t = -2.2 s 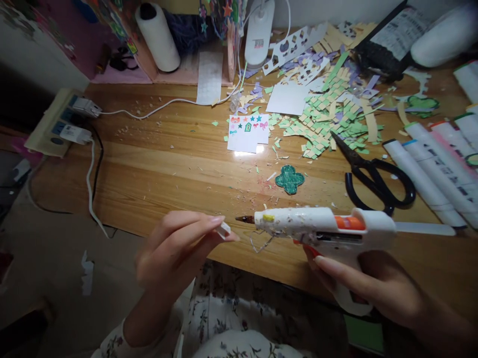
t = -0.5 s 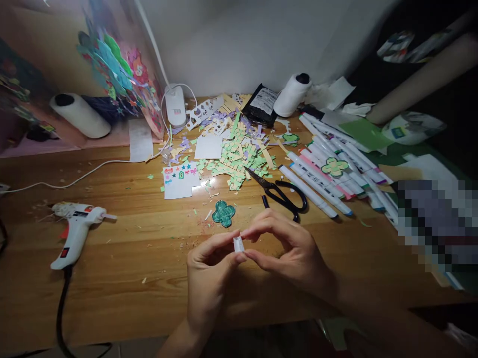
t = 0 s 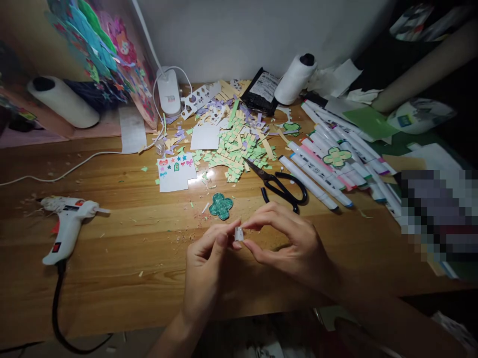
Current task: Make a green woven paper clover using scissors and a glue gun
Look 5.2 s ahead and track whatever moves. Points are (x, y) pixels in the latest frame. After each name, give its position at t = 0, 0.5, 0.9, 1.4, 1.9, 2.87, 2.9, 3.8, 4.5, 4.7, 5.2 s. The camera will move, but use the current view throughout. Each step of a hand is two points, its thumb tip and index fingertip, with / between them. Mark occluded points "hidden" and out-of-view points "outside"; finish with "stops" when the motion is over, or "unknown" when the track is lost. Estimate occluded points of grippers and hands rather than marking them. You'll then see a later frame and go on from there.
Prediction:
small folded white paper piece: (239, 234) (240, 237) (243, 239) (243, 240) (243, 236) (243, 242) (243, 242) (245, 246) (238, 195) (235, 180) (232, 190)
black scissors: (274, 184) (274, 184) (274, 184) (274, 184) (274, 184) (274, 184) (274, 184) (274, 184) (272, 191) (265, 213) (255, 235)
left hand: (230, 233)/(239, 223) (237, 236)/(239, 227) (242, 241)/(244, 231) (247, 244)/(241, 234) (242, 238)/(239, 229) (243, 245)/(240, 244) (243, 245)/(241, 244) (242, 249)/(244, 247) (235, 197)/(223, 195) (237, 180)/(222, 181) (237, 187)/(219, 193)
right hand: (249, 240)/(246, 233) (249, 238)/(245, 232) (247, 238)/(248, 236) (244, 241)/(248, 241) (246, 240)/(242, 238) (251, 242)/(248, 242) (251, 242)/(248, 242) (255, 238)/(247, 240) (269, 214)/(271, 205) (302, 225)/(249, 229) (292, 264)/(246, 251)

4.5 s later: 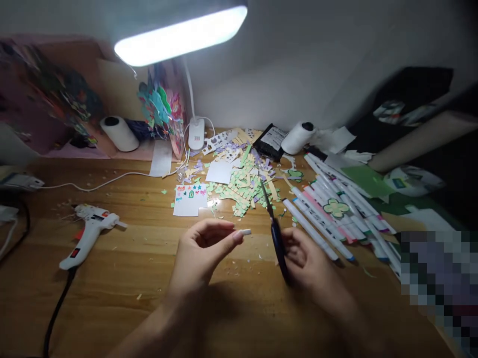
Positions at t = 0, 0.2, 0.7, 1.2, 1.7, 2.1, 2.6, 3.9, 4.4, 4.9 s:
white hot glue gun: (93, 222) (93, 222) (93, 222) (93, 222) (93, 222) (93, 222) (100, 222) (273, 251) stops
small folded white paper piece: (246, 232) (245, 218) (241, 226) (242, 225) (232, 250) (201, 275) (201, 275) hidden hidden hidden
black scissors: (276, 231) (270, 253) (257, 272) (261, 269) (278, 222) (280, 225) stops
left hand: (243, 233)/(233, 229) (246, 219)/(233, 217) (246, 224)/(229, 226) (244, 223)/(236, 219) (230, 252)/(230, 250) (180, 268)/(184, 265) (99, 250)/(87, 259) (202, 266)/(203, 278) (217, 273)/(224, 248) (219, 272)/(224, 248)
right hand: (271, 253)/(274, 245) (299, 270)/(252, 265) (289, 307)/(246, 288) (262, 280)/(251, 282) (275, 229)/(283, 229) (278, 232)/(289, 229) (274, 248)/(268, 229) (259, 266)/(270, 291) (260, 266)/(276, 297) (257, 267)/(264, 284)

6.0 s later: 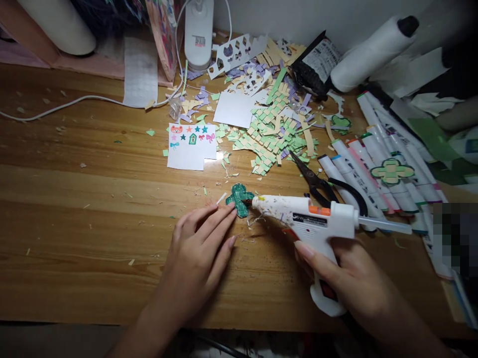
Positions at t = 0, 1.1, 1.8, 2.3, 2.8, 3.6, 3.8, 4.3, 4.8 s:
white hot glue gun: (314, 222) (319, 221) (304, 242) (359, 252) (202, 222) (70, 177) (63, 179) (32, 185) (32, 185)
small folded white paper piece: hidden hidden hidden hidden hidden (207, 243) (207, 245) (246, 203) (240, 201)
left hand: (229, 238)/(238, 213) (229, 238)/(239, 212) (229, 238)/(240, 212) (222, 250)/(234, 219) (162, 298)/(171, 284) (28, 230)/(21, 215) unknown
right hand: (294, 239)/(296, 254) (295, 240)/(289, 235) (283, 253)/(289, 263) (304, 258)/(301, 257) (218, 275)/(211, 265) (215, 245)/(213, 249) (215, 247)/(213, 251) (251, 204)/(252, 206) (245, 200)/(246, 201)

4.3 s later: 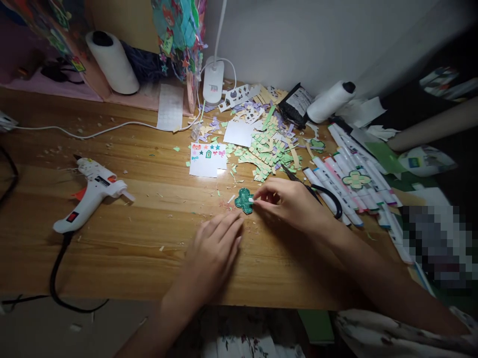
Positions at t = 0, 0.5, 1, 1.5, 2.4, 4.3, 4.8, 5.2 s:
small folded white paper piece: (252, 201) (247, 200) (246, 198) (247, 199) (246, 200) (239, 196) stops
left hand: (236, 238)/(245, 220) (251, 243)/(255, 217) (251, 243)/(255, 217) (251, 242)/(255, 218) (251, 243)/(255, 218) (235, 239)/(246, 219) (134, 191)/(134, 216) (154, 120)/(165, 120)

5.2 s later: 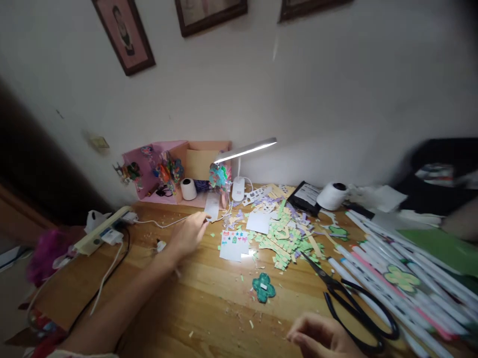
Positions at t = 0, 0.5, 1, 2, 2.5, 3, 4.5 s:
small metal clip: hidden hidden hidden hidden hidden (296, 245) (254, 252)
left hand: (206, 222)/(211, 220) (307, 212)/(306, 205) (309, 216)/(308, 207) (307, 210)/(303, 205) (310, 207)/(308, 202) (309, 248)/(303, 243) (253, 256)/(254, 255)

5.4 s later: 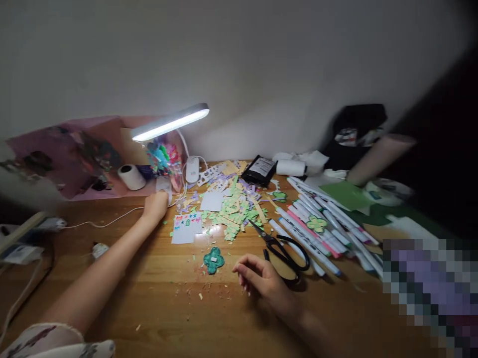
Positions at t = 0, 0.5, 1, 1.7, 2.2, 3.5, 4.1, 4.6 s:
small translucent plastic piece: hidden hidden hidden (164, 192) (197, 233) (241, 265) stops
left hand: (172, 201)/(169, 196) (167, 198)/(166, 205) (168, 198)/(166, 205) (168, 194)/(167, 194) (198, 228)/(198, 229) (241, 265)/(243, 273) stops
right hand: (238, 265)/(236, 275) (242, 263)/(236, 271) (242, 262)/(236, 270) (241, 264)/(235, 273) (238, 266)/(235, 263) (241, 269)/(239, 261) (243, 270)/(239, 264) (242, 271)/(238, 266)

